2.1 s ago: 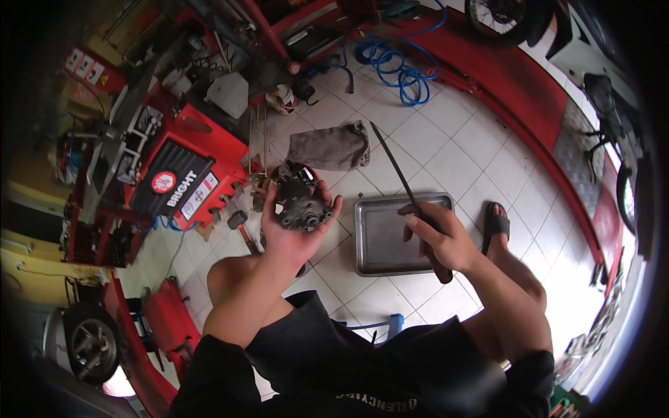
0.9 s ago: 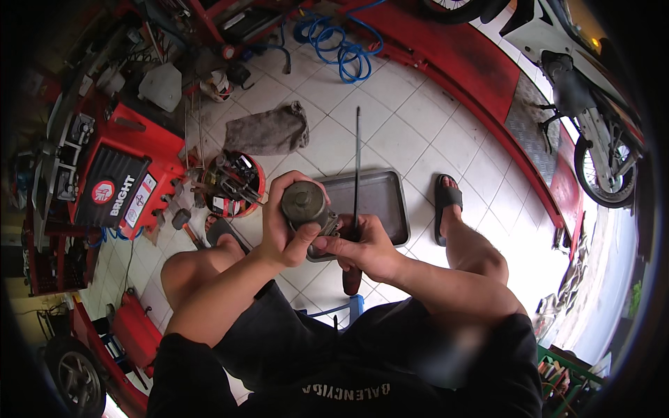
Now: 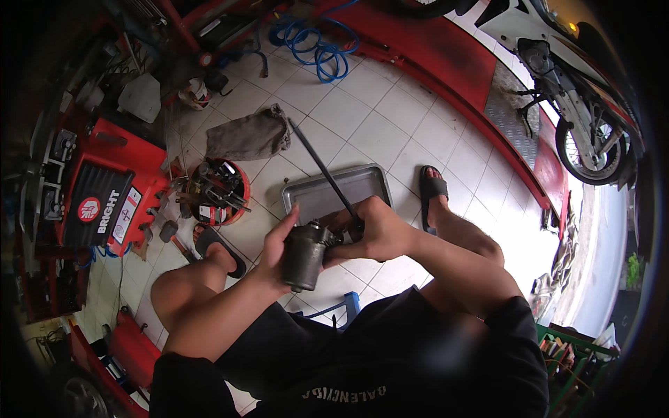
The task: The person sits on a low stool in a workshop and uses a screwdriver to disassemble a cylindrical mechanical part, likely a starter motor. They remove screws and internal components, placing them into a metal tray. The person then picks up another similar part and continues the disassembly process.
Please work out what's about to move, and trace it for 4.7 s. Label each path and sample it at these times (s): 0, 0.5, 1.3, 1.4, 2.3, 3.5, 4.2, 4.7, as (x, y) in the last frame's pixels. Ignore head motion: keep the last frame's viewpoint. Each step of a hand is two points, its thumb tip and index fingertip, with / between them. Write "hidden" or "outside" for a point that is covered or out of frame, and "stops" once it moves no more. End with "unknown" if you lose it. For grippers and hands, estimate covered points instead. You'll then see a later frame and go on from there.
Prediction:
cylindrical metal starter motor: (305, 254) (270, 214) (252, 206) (251, 207) (258, 213) (277, 223) (280, 234) (288, 236)
long red-handled screwdriver: (338, 192) (357, 169) (321, 247) (319, 248) (321, 245) (324, 272) (322, 287) (321, 284)
left hand: (294, 202)/(340, 208) (248, 179)/(270, 180) (233, 175)/(246, 174) (233, 177)/(245, 173) (241, 180)/(246, 179) (276, 187)/(281, 192) (283, 199)/(290, 201) (289, 204)/(299, 203)
right hand: (339, 254)/(331, 230) (359, 182)/(336, 195) (329, 252)/(322, 271) (328, 253)/(321, 272) (329, 256)/(328, 270) (320, 282)/(322, 279) (317, 301)/(320, 295) (319, 300)/(311, 292)

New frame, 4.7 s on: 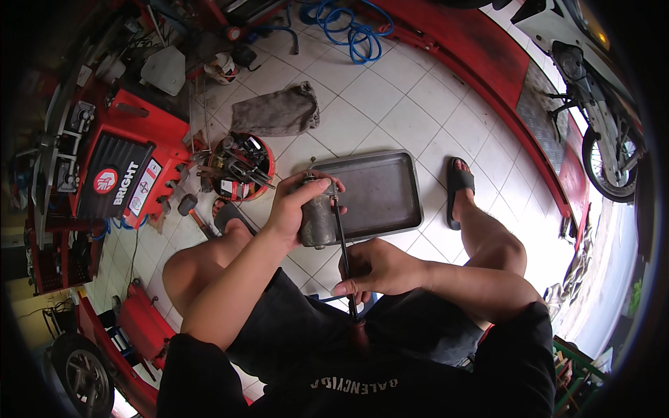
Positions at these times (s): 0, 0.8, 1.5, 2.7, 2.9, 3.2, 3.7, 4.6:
cylindrical metal starter motor: (318, 216) (319, 219) (319, 220) (318, 221) (317, 218) (315, 217) (318, 219) (307, 197)
left hand: (322, 182)/(332, 183) (321, 186)/(333, 185) (322, 186)/(335, 185) (315, 183)/(331, 185) (313, 181)/(329, 182) (312, 179)/(329, 182) (316, 181)/(332, 184) (298, 164)/(311, 167)
right hand: (343, 286)/(335, 276) (346, 296)/(339, 279) (342, 297)/(339, 284) (338, 298)/(350, 294) (339, 293)/(340, 287) (343, 295)/(338, 284) (340, 298)/(345, 285) (341, 276)/(342, 268)

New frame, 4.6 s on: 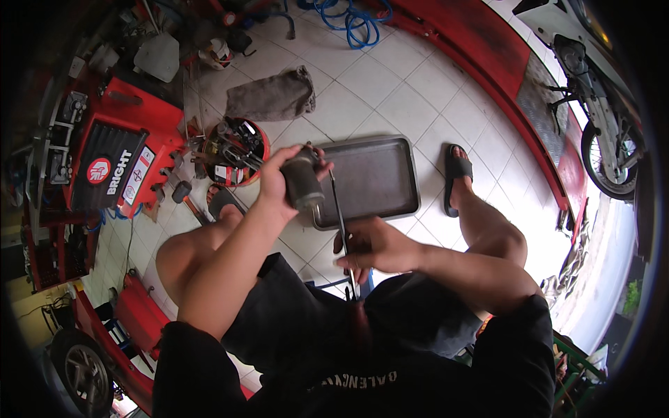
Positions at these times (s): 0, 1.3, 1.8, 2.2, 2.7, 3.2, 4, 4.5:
cylindrical metal starter motor: (303, 180) (259, 157) (268, 153) (272, 151) (301, 152) (301, 163) (288, 169) (286, 167)
long red-handled screwdriver: (347, 259) (354, 241) (356, 245) (378, 163) (362, 188) (376, 204) (351, 220) (351, 216)
small dark screw: (331, 172) hidden (332, 213) stops
left hand: (294, 146)/(307, 148) (230, 123)/(256, 119) (242, 118)/(263, 116) (235, 108)/(268, 110) (264, 117)/(294, 118) (262, 123)/(295, 138) (270, 124)/(279, 135) (269, 125)/(272, 133)
right hand: (338, 261)/(338, 253) (340, 224)/(341, 230) (340, 228)/(338, 234) (371, 141)/(354, 160) (357, 186)/(340, 180) (373, 208)/(346, 194) (362, 223)/(338, 232) (361, 226)/(343, 226)

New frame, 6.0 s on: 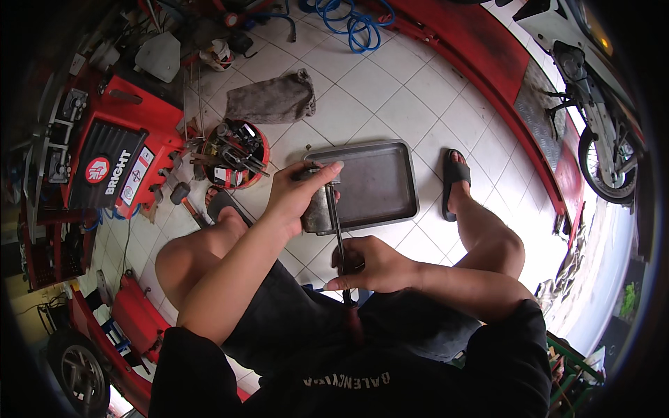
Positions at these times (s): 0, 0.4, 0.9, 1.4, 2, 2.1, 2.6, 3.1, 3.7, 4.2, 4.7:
right hand: (331, 288)/(337, 267) (339, 277)/(341, 267) (336, 277)/(344, 272) (341, 281)/(339, 273) (332, 285)/(331, 276) (341, 289)/(343, 281) (335, 286)/(327, 276) (332, 291)/(326, 276) (327, 294)/(321, 275) (329, 291)/(322, 274) (336, 294)/(328, 278)

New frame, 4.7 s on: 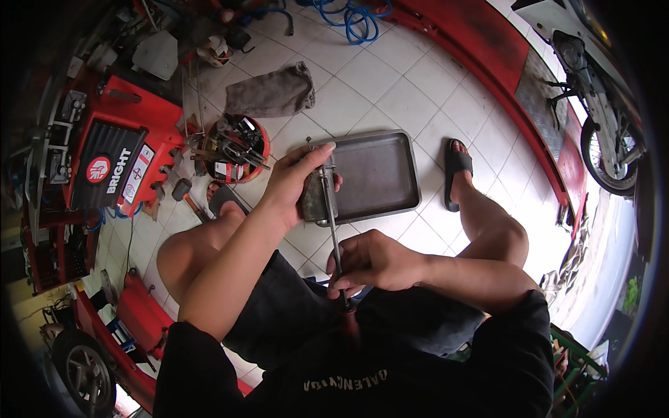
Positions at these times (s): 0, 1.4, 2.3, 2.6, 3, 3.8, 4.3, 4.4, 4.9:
cylindrical metal starter motor: (317, 192) (276, 158) (250, 162) (255, 162) (270, 155) (299, 164) (316, 149) (314, 151) (285, 163)
long red-handled screwdriver: (337, 256) (357, 235) (358, 239) (358, 242) (364, 219) (331, 158) (384, 148) (384, 154) (361, 181)
small dark screw: hidden (334, 177) (337, 204) (337, 211) stops
left hand: (327, 147)/(328, 153) (256, 108)/(267, 124) (216, 113)/(238, 118) (226, 115)/(246, 120) (242, 106)/(261, 114) (273, 121)/(294, 137) (251, 124)/(291, 127) (261, 127)/(302, 122) (261, 128)/(279, 139)
right hand: (336, 285)/(329, 269) (345, 216)/(345, 217) (341, 228)/(340, 233) (343, 220)/(343, 223) (347, 202)/(346, 204) (305, 203)/(325, 163) (337, 171)/(337, 174) (339, 170)/(334, 177) (359, 179)/(339, 166)

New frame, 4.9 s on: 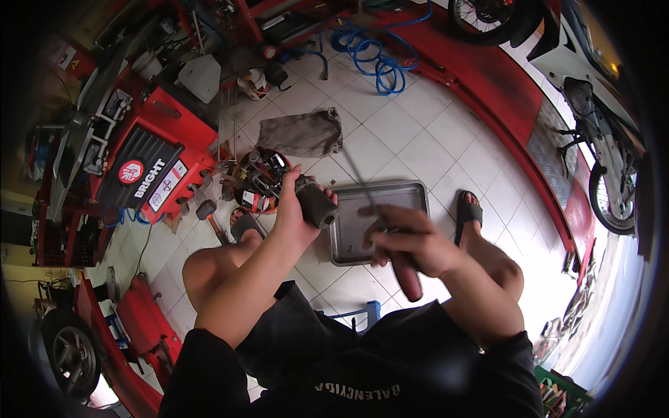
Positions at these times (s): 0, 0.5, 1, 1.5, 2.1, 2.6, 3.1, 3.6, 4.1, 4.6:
cylindrical metal starter motor: (315, 202) (302, 198) (301, 195) (302, 198) (305, 198) (311, 193) (318, 200) (328, 218) (341, 228) (343, 234)
long red-handled screwdriver: (380, 224) (359, 232) (364, 234) (363, 236) (361, 236) (361, 237) (362, 239) (348, 270) (348, 277) (352, 281)
left hand: (298, 167)/(311, 179) (284, 164)/(301, 174) (283, 161)/(301, 173) (282, 164)/(296, 175) (288, 164)/(296, 175) (296, 156)/(300, 165) (317, 164)/(312, 166) (338, 181)/(338, 187) (352, 192)/(354, 195) (352, 197)/(358, 205)
right hand: (379, 221)/(363, 209) (378, 245)/(373, 266) (382, 248)/(384, 269) (373, 256)/(384, 268) (372, 264)/(381, 256) (374, 251)/(367, 265) (366, 263)/(369, 262) (345, 291)/(337, 290) (345, 294)/(333, 285) (347, 292)/(340, 290)

